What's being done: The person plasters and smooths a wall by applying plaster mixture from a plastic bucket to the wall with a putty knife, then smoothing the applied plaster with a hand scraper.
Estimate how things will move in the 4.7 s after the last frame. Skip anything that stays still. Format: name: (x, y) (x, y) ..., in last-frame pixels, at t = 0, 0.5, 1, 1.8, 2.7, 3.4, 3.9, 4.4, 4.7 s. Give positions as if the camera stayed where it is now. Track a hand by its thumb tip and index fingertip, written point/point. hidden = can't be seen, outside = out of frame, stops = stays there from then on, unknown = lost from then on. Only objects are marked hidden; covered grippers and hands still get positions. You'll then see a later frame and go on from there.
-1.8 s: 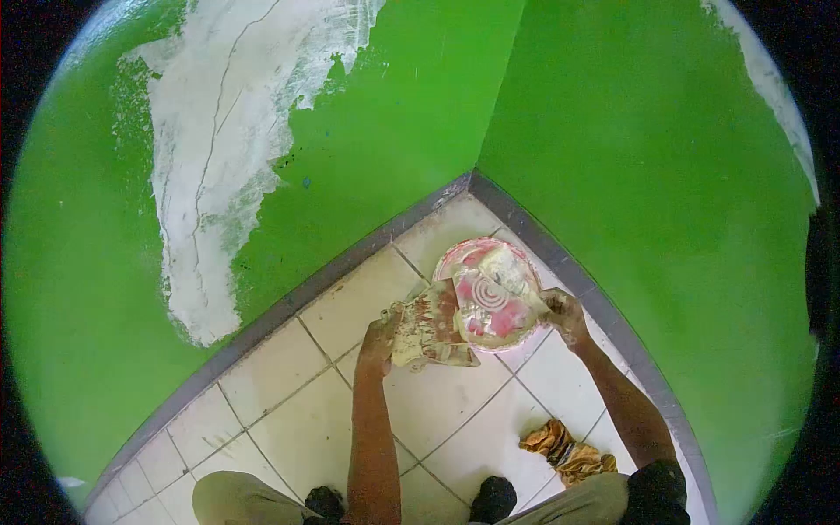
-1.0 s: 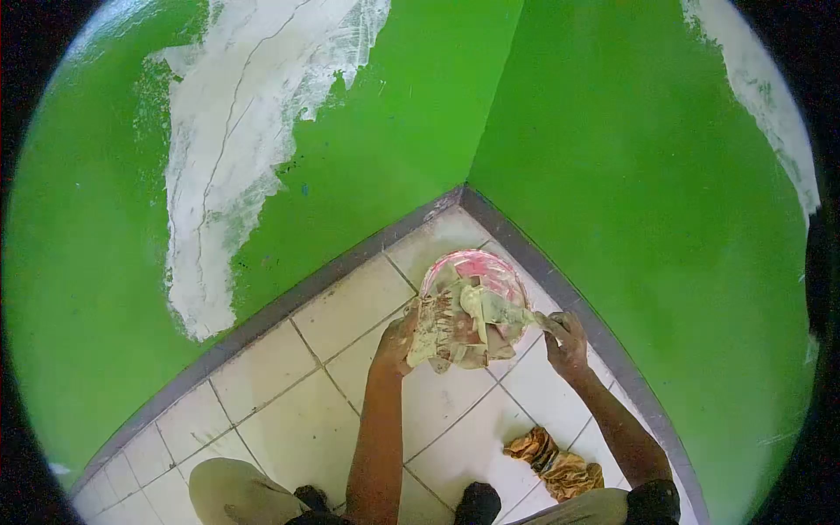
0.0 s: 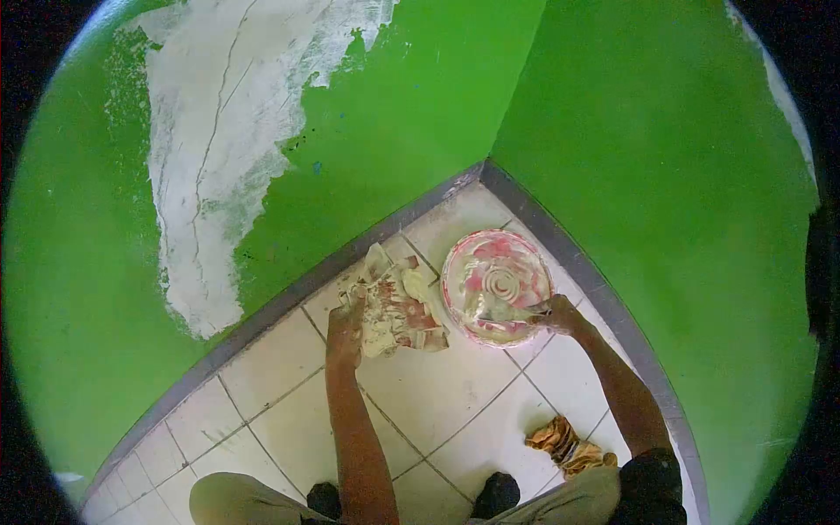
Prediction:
wide red plaster-covered scraper: (394, 308) (415, 321) (479, 324) (452, 293) (459, 270) (445, 239) (445, 209) (408, 185) (379, 175)
wide pale plaster-covered scraper: (428, 337) (447, 351) (516, 353) (488, 331) (511, 293) (548, 269) (677, 209) (609, 157) (556, 168)
narrow putty knife: (507, 314) (521, 295) (527, 306) (523, 310) (553, 335) stops
left hand: (361, 292)/(367, 310) (391, 305)/(396, 316) (448, 304)/(460, 303) (414, 291)/(430, 289) (426, 288)/(443, 280) (435, 268)/(441, 264) (408, 242)/(418, 222) (334, 215)/(377, 193) (313, 210)/(359, 186)
right hand: (531, 325)/(532, 313) (544, 310)/(541, 304) (557, 324)/(566, 311) (545, 333)/(547, 324) (485, 314)/(475, 305) (587, 263)/(574, 252) (692, 249)/(688, 233) (648, 244)/(635, 229) (587, 255)/(580, 225)

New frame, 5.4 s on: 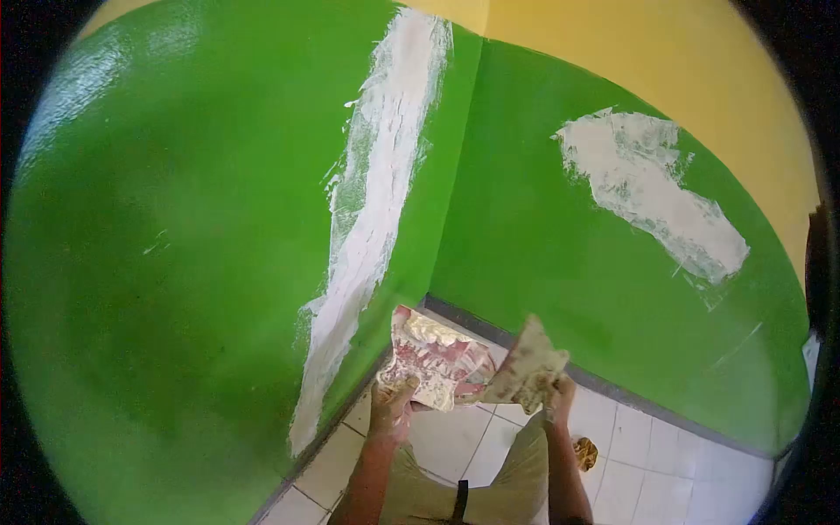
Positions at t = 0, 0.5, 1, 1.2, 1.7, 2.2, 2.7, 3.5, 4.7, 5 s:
wide red plaster-covered scraper: (434, 358) (465, 376) (483, 380) (489, 384) (462, 384) (460, 373) (392, 379) (237, 316) (240, 343) (310, 416)
wide pale plaster-covered scraper: (528, 367) (503, 377) (503, 376) (500, 373) (496, 375) (500, 373) (517, 327) (409, 79) (408, 89) (374, 279)
left hand: (413, 380)/(409, 362) (462, 403)/(453, 381) (478, 407)/(474, 382) (485, 413)/(482, 386) (437, 422)/(446, 396) (437, 404)/(451, 380) (382, 412)/(375, 394) (179, 315)/(172, 340) (184, 353)/(196, 374) (262, 435)/(263, 422)
right hand: (543, 378)/(540, 376) (517, 373)/(513, 369) (521, 373)/(516, 367) (519, 373)/(513, 366) (513, 373)/(505, 366) (519, 368)/(512, 357) (537, 335)/(531, 327) (436, 125)/(432, 89) (418, 130)/(421, 97) (382, 298)/(382, 273)

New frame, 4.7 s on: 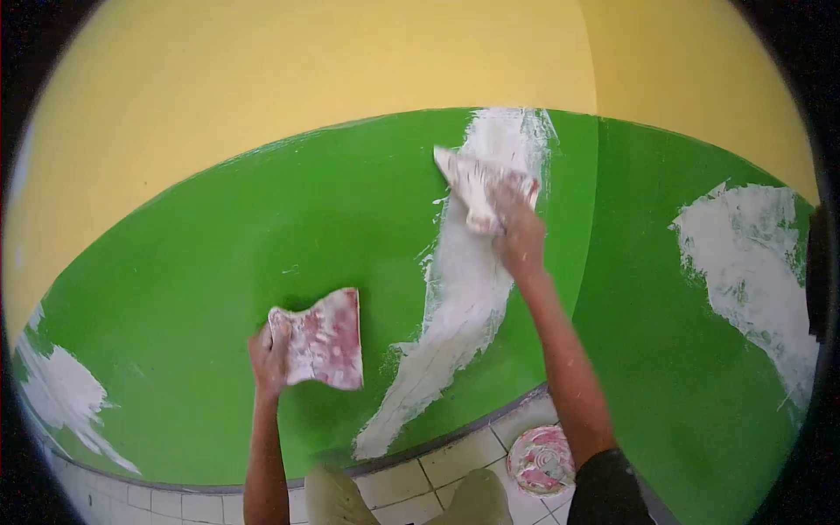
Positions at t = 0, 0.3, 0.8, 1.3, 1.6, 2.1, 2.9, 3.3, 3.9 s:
wide red plaster-covered scraper: (323, 340) (354, 414) (404, 435) (394, 423) (393, 426) (372, 411) (419, 446) (358, 441) (312, 435)
wide pale plaster-covered scraper: (484, 185) (452, 341) (488, 379) (461, 428) (453, 438) (501, 410) (499, 390) (467, 289) (491, 348)
left hand: (284, 328)/(287, 343) (313, 405)/(321, 399) (379, 451)/(385, 437) (374, 432)/(380, 419) (380, 447)/(379, 427) (365, 432)/(362, 418) (403, 460)/(404, 447) (341, 454)/(339, 443) (287, 451)/(286, 434)
right hand: (497, 221)/(494, 192) (455, 359)/(458, 338) (491, 410)/(503, 384) (468, 448)/(470, 441) (458, 447)/(456, 438) (506, 433)/(510, 421) (527, 397)/(517, 390) (477, 321)/(480, 301) (476, 379)/(483, 364)

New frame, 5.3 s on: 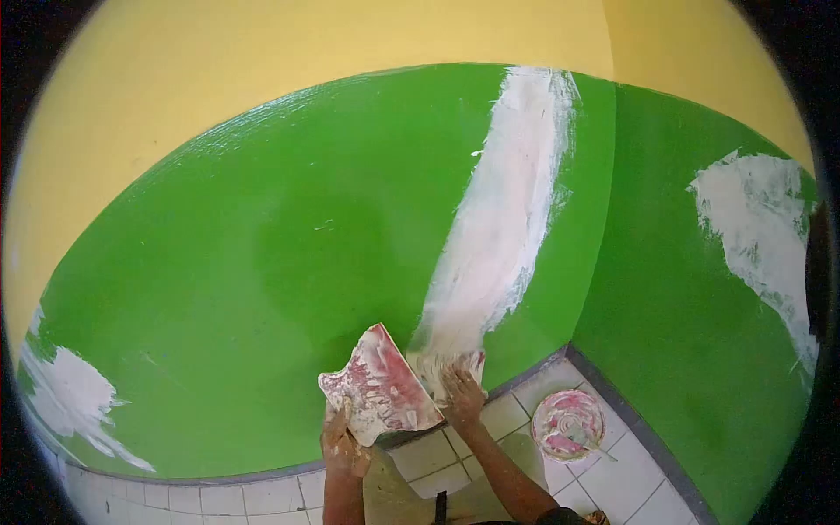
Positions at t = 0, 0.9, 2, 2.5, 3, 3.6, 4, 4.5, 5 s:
wide pale plaster-covered scraper: (446, 370) (440, 347) (551, 263) (478, 212) (495, 287) (481, 182) (469, 303) (492, 198) (490, 295)
right hand: (449, 383)/(450, 368) (434, 371)/(434, 353) (562, 292)/(563, 278) (497, 248)/(492, 221) (515, 318)/(516, 301) (490, 214)/(492, 190) (488, 319)/(485, 305) (496, 231)/(491, 205) (492, 314)/(495, 299)

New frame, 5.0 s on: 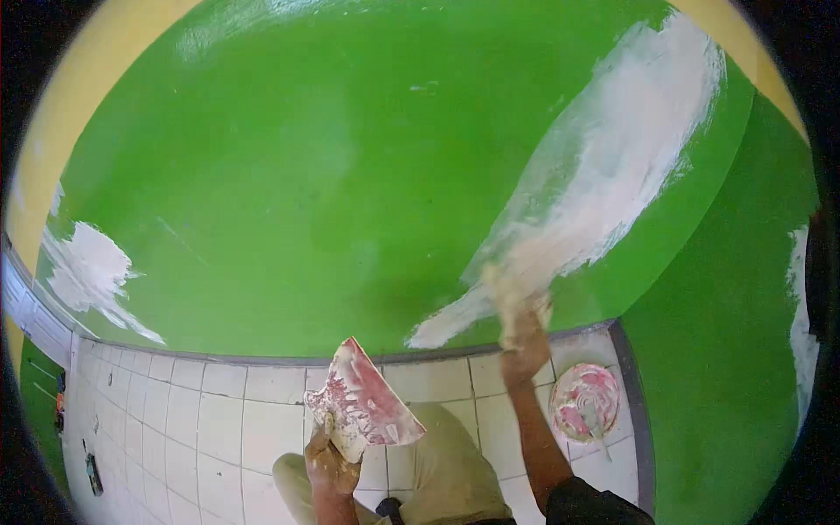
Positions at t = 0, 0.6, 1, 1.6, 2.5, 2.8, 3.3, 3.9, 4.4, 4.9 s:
wide red plaster-covered scraper: (361, 402) (362, 402) (357, 404) (357, 398) (356, 398) (368, 398) (451, 375) (434, 360) (484, 392) (422, 400)
wide pale plaster-covered scraper: (517, 301) (452, 341) (465, 326) (446, 341) (434, 344) (442, 360) (520, 384) (538, 389) (523, 386) (719, 198)
left hand: (326, 425)/(335, 406) (324, 413)/(338, 398) (320, 414)/(334, 398) (318, 405)/(333, 391) (323, 406)/(340, 395) (345, 410)/(358, 400) (427, 391)/(437, 382) (421, 391)/(418, 372) (468, 419)/(466, 401) (411, 419)/(409, 405)
right hand: (513, 327)/(521, 307) (463, 364)/(462, 350) (453, 334)/(464, 326) (432, 355)/(432, 354) (431, 363)/(435, 347) (452, 376)/(448, 372) (529, 409)/(534, 393) (551, 407)/(552, 398) (548, 388)/(544, 381) (711, 222)/(711, 217)

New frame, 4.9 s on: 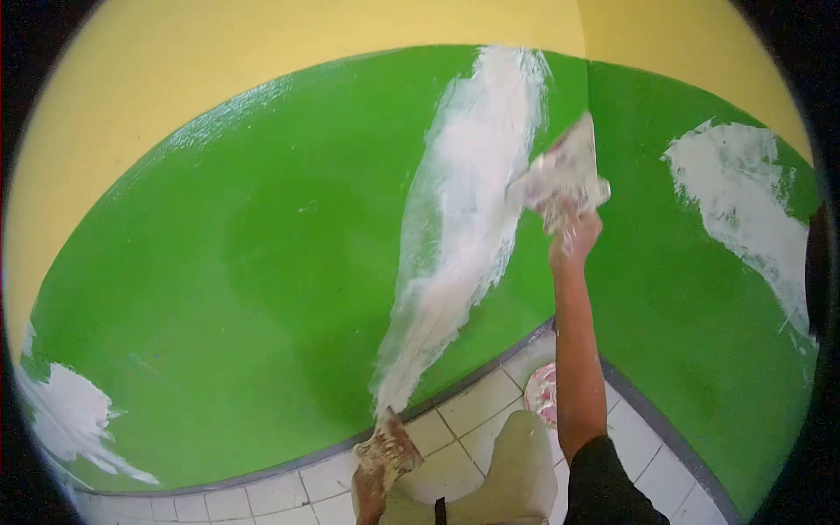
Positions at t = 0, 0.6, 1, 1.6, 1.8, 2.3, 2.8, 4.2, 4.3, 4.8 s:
wide red plaster-covered scraper: (388, 450) (389, 442) (395, 438) (409, 427) (410, 427) (414, 428) (396, 438) (328, 468) stops
wide pale plaster-covered scraper: (563, 175) (493, 186) (504, 70) (515, 59) (519, 107) (488, 162) (494, 175) (422, 372) (471, 343) (387, 404)
left hand: (384, 468)/(381, 458) (372, 439)/(379, 431) (385, 427)/(392, 419) (393, 417)/(400, 411) (394, 418)/(400, 410) (394, 426)/(400, 416) (370, 449)/(377, 436) (317, 485)/(318, 470) (317, 489)/(318, 474) (312, 492)/(312, 477)
right hand: (563, 198)/(564, 194) (521, 205)/(510, 180) (530, 101)/(514, 72) (538, 83)/(526, 63) (548, 111)/(531, 93) (502, 176)/(499, 155) (506, 197)/(502, 177) (434, 392)/(432, 381) (463, 368)/(460, 365) (394, 421)/(399, 412)

